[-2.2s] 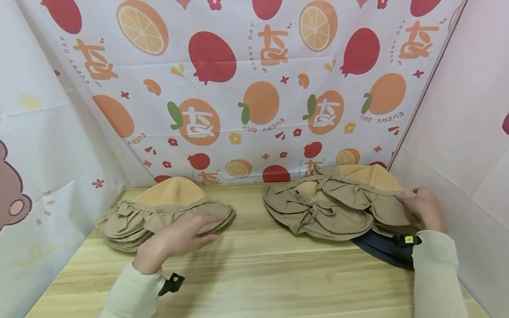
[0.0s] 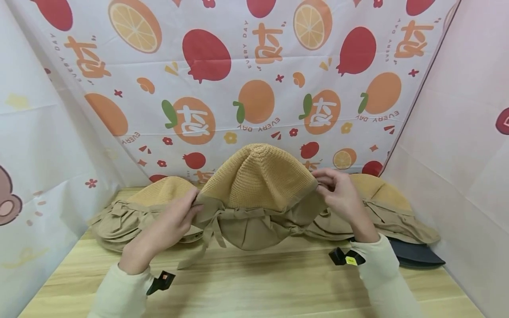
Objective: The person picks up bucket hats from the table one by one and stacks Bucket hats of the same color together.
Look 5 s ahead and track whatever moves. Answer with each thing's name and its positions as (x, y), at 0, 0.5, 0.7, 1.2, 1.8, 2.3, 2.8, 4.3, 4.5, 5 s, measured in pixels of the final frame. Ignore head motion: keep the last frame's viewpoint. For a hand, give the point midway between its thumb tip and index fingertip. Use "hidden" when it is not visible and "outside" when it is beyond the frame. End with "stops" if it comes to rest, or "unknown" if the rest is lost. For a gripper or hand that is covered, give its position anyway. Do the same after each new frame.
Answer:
khaki bucket hat with yellow woven crown: (256, 200) (229, 190) (217, 188) (188, 188) (169, 191) (163, 196) (162, 199) (172, 203) (170, 203) (164, 201)
left hand: (188, 207) (162, 196) (149, 193) (117, 189) (97, 183) (92, 191) (95, 194) (154, 210) (149, 210) (156, 206)
right hand: (299, 181) (275, 177) (265, 177) (248, 183) (221, 184) (206, 190) (204, 196) (183, 216) (187, 217) (202, 209)

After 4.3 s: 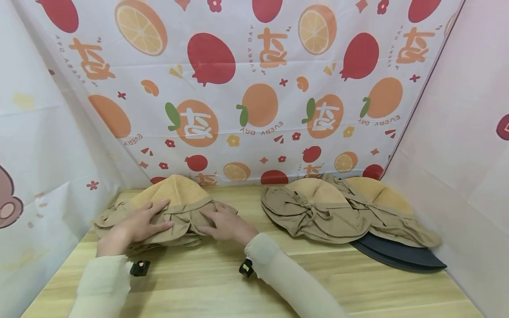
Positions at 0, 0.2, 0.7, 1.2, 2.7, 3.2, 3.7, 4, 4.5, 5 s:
left hand: (156, 212) (152, 213) (160, 208) (182, 213) (205, 232) stops
right hand: (186, 219) (190, 220) (206, 212) (230, 205) (314, 200) (323, 200) (335, 211) (336, 211) (330, 207) (326, 200)

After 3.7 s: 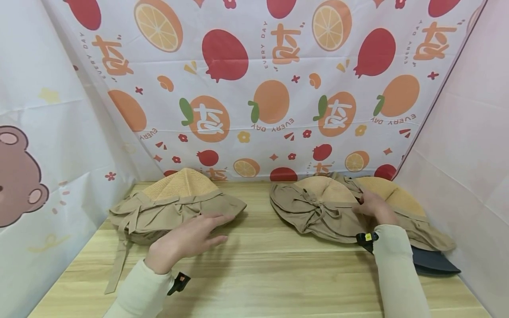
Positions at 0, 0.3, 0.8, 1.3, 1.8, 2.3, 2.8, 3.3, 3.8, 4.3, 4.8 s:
khaki bucket hat with pale woven crown and bow: (320, 205) (320, 204) (320, 204) (317, 200) (304, 207) (290, 209) (276, 217) (270, 214) (263, 212) (254, 212) (244, 209)
left hand: (217, 229) (216, 228) (216, 228) (215, 227) (214, 221) (211, 214) (212, 211) (203, 211) (195, 207) (185, 203) (175, 203)
right hand: (344, 210) (346, 210) (339, 206) (335, 198) (329, 196) (318, 197) (306, 200) (299, 200) (296, 203) (295, 207) (288, 201)

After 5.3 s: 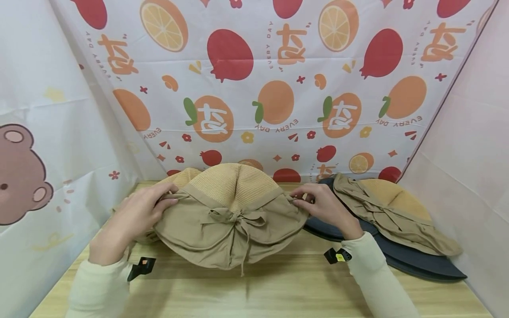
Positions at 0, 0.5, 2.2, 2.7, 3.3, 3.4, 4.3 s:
khaki bucket hat with pale woven crown and bow: (233, 212) (215, 205) (191, 194) (195, 194) (198, 198) (197, 197) (188, 197)
left hand: (163, 198) (143, 188) (141, 176) (177, 175) (178, 180) (177, 179) (156, 185)
right hand: (279, 202) (262, 191) (220, 184) (193, 188) (194, 195) stops

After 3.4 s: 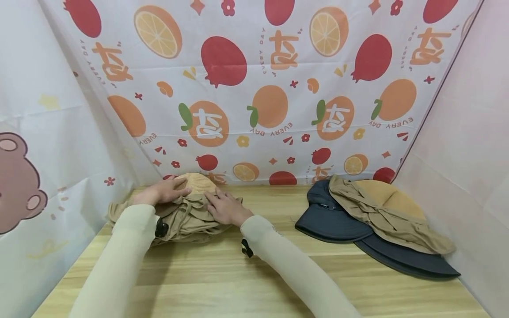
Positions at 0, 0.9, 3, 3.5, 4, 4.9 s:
khaki bucket hat with creased yellow crown: (387, 213) (387, 213) hidden (382, 211) (377, 200) (318, 197)
left hand: (173, 184) (152, 190) (194, 220) stops

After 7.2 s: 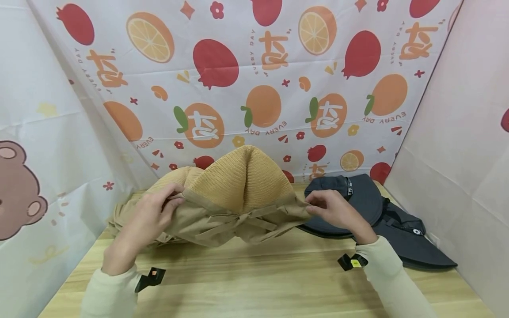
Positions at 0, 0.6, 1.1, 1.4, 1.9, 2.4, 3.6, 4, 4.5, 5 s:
khaki bucket hat with creased yellow crown: (242, 200) (211, 193) (179, 183) (177, 187) (174, 191) (176, 194) (184, 201) (182, 201) (183, 198) (181, 196)
left hand: (170, 199) (136, 187) (104, 168) (107, 177) (108, 184) unknown
right hand: (293, 209) (262, 190) (231, 176) (224, 182) (219, 186) (202, 190) unknown

